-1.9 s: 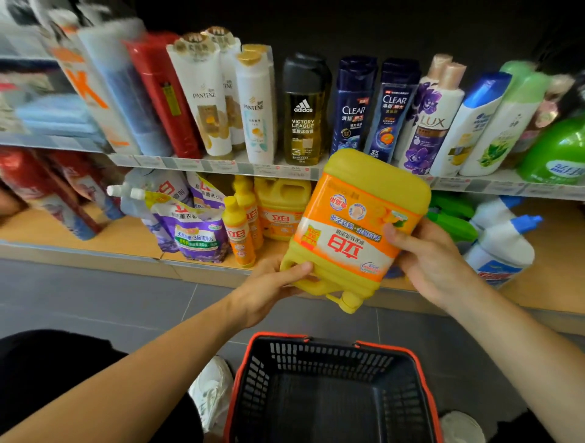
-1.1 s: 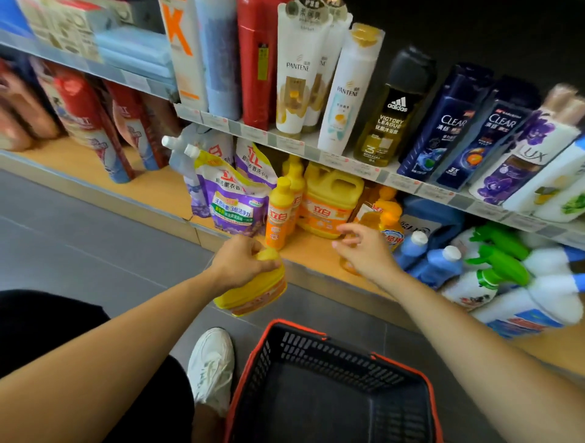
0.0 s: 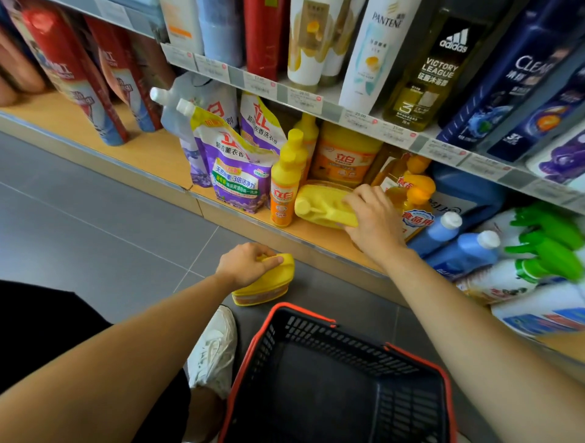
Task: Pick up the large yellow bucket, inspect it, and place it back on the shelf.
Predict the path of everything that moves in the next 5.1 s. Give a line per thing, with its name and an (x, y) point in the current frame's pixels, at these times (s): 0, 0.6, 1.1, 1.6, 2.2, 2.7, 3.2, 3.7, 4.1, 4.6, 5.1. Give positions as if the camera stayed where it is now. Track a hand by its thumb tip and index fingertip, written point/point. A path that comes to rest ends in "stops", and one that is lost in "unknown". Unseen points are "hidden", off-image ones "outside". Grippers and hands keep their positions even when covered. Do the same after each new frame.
large yellow detergent jug: (327, 206) (329, 215) (391, 261) (426, 336) (456, 326) (454, 311) (466, 326) (459, 334) (460, 310) (478, 248) (433, 233)
left hand: (283, 255)/(275, 257) (290, 213)/(291, 213) (365, 206)/(376, 188) (403, 305)/(409, 283) (414, 315)/(436, 281) (433, 267)/(432, 222) (428, 294)/(433, 272) (451, 289)/(433, 291) (421, 229)/(449, 238) (411, 272)/(384, 237) (413, 237)/(392, 169)
right hand: (342, 224)/(350, 199) (336, 193)/(348, 197) (404, 218)/(407, 213) (426, 309)/(444, 309) (457, 303)/(462, 288) (460, 278)/(465, 261) (463, 293)/(468, 274) (445, 302)/(451, 282) (472, 275)/(476, 259) outside/(574, 241) (503, 245)/(486, 241)

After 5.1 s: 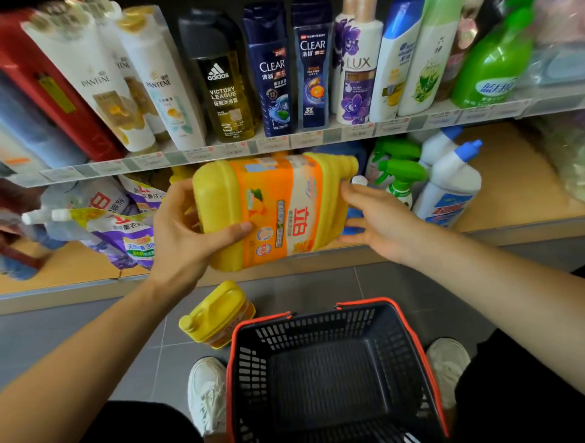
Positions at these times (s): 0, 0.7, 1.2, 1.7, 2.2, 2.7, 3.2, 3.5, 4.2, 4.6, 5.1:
large yellow detergent jug: (274, 210) (281, 257) (288, 253) (280, 251) (291, 233) (291, 215) (266, 254) (263, 282) (273, 295) stops
left hand: (245, 224)/(213, 184) (283, 272)/(272, 202) (263, 241)/(272, 223) (245, 216)/(242, 216) (231, 221)/(247, 237) (256, 267)/(266, 261) (241, 239)/(230, 241) (268, 263)/(259, 265) (270, 241)/(268, 237) (247, 191)/(217, 187) (252, 208)/(224, 200)
right hand: (337, 188)/(329, 191) (289, 281)/(287, 218) (282, 269)/(287, 217) (281, 268)/(283, 212) (300, 235)/(303, 201) (306, 206)/(315, 161) (315, 229)/(315, 230) (302, 202)/(296, 171) (297, 215)/(289, 167) (295, 208)/(289, 166) (295, 207)/(289, 168)

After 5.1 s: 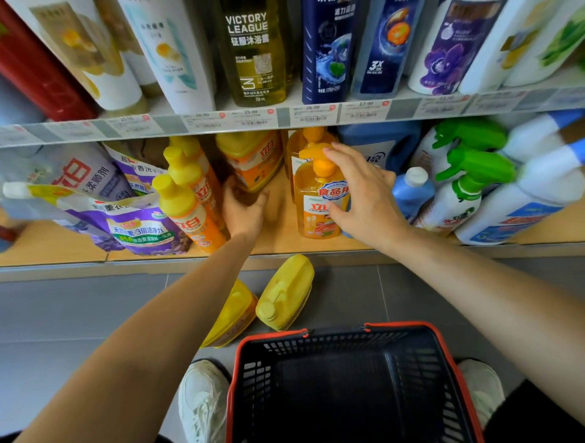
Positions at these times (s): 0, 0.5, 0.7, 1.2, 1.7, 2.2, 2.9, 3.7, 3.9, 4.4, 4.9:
large yellow detergent jug: (251, 159) (253, 161) (258, 175) (268, 192) (266, 265) outside outside hidden hidden outside outside
left hand: (267, 191)/(233, 178) (269, 178)/(235, 169) (280, 202)/(238, 196) (275, 213)/(238, 187) (258, 273)/(231, 217) (271, 334)/(277, 257) (359, 318)/(377, 271) (371, 298)/(386, 260) (359, 311)/(394, 261) (372, 293)/(373, 282) (379, 289)/(374, 279)
right hand: (328, 203)/(328, 149) (328, 204)/(328, 150) (328, 205)/(328, 149) (328, 209)/(327, 147) (328, 210)/(327, 140) (323, 286)/(342, 270) (397, 300)/(417, 286) (402, 284)/(433, 278) (407, 290)/(419, 273) (389, 302)/(395, 281) (383, 303)/(388, 277)

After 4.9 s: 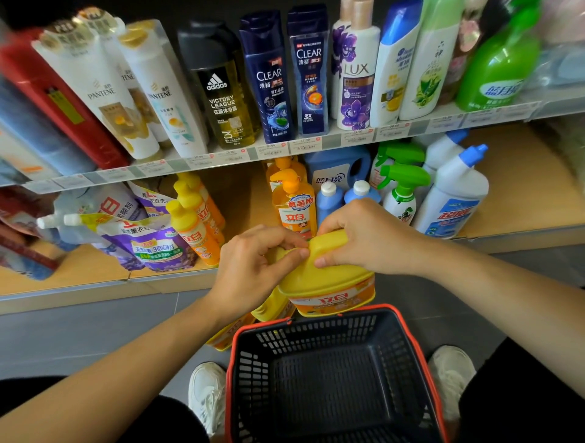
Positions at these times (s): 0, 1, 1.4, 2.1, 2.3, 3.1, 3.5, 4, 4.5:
large yellow detergent jug: (326, 275) (324, 238) (314, 217) (287, 249) (291, 256) (303, 249) (302, 250) (306, 237) (291, 227)
left hand: (304, 249)/(306, 246) (295, 277)/(291, 236) (280, 274)/(271, 232) (286, 266)/(279, 210) (294, 272)/(290, 209) (275, 242)/(276, 197) (256, 225)/(272, 214) (254, 242)/(254, 212) (256, 260)/(259, 245)
right hand: (310, 259)/(316, 246) (335, 208)/(336, 195) (358, 173)/(349, 166) (310, 273)/(302, 206) (304, 283)/(296, 217) (312, 269)/(307, 214) (318, 273)/(311, 218) (314, 255)/(311, 206) (303, 233)/(304, 199)

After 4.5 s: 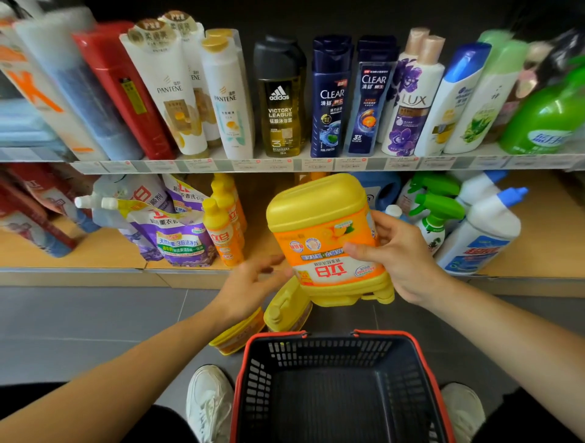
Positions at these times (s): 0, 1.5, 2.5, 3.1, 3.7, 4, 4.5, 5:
large yellow detergent jug: (238, 332) (238, 332) (238, 332) (235, 318) (229, 306) (241, 272) (263, 238) (271, 235)
large yellow detergent jug: (288, 308) (288, 308) (288, 308) (287, 308) (299, 316) (317, 315) (336, 296) (349, 287)
large yellow detergent jug: (329, 241) (257, 235) (270, 221) (269, 184) stops
left hand: (290, 268)/(292, 255) (272, 209)/(254, 211) (251, 229)/(257, 191) (239, 320)/(236, 289) (243, 286)/(233, 286) (260, 254)/(251, 248) (279, 225)/(265, 208) (286, 225)/(277, 194)
right hand: (348, 249)/(347, 216) (329, 233)/(324, 185) (326, 235)/(326, 185) (295, 309)/(279, 276) (302, 319)/(307, 308) (305, 302)/(318, 303) (325, 282)/(344, 283) (339, 264)/(363, 272)

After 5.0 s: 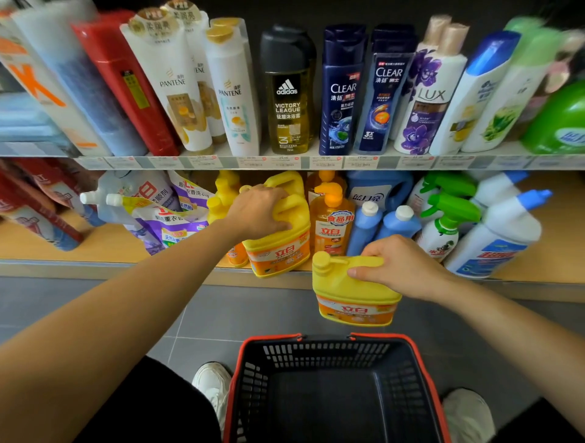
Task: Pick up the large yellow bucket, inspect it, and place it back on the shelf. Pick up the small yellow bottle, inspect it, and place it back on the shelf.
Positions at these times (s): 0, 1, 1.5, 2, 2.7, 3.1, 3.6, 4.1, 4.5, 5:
large yellow detergent jug: (276, 236) (277, 220) (272, 185) stops
large yellow detergent jug: (356, 290) (345, 267) (290, 241) (280, 234) (279, 226) (278, 239) stops
small yellow bottle with orange label: (226, 233) (226, 233) (226, 233) (160, 237) (142, 246) (241, 323) (400, 367) (432, 323) (425, 307) (400, 265)
left hand: (292, 225)/(284, 192) (262, 224)/(259, 184) (224, 229)/(216, 200) (214, 230)/(212, 207) (223, 214)/(221, 195) (265, 199)/(265, 189) (289, 196)/(308, 186) (302, 185)/(316, 176) (308, 198)/(305, 195) (321, 211)/(310, 203)
right hand: (346, 268)/(372, 277) (335, 243)/(351, 246) (281, 237)/(290, 212) (263, 226)/(275, 211) (277, 232)/(279, 191) (283, 295)/(286, 231) (321, 295)/(320, 255) (336, 275)/(318, 254) (324, 278)/(331, 239) (339, 268)/(358, 218)

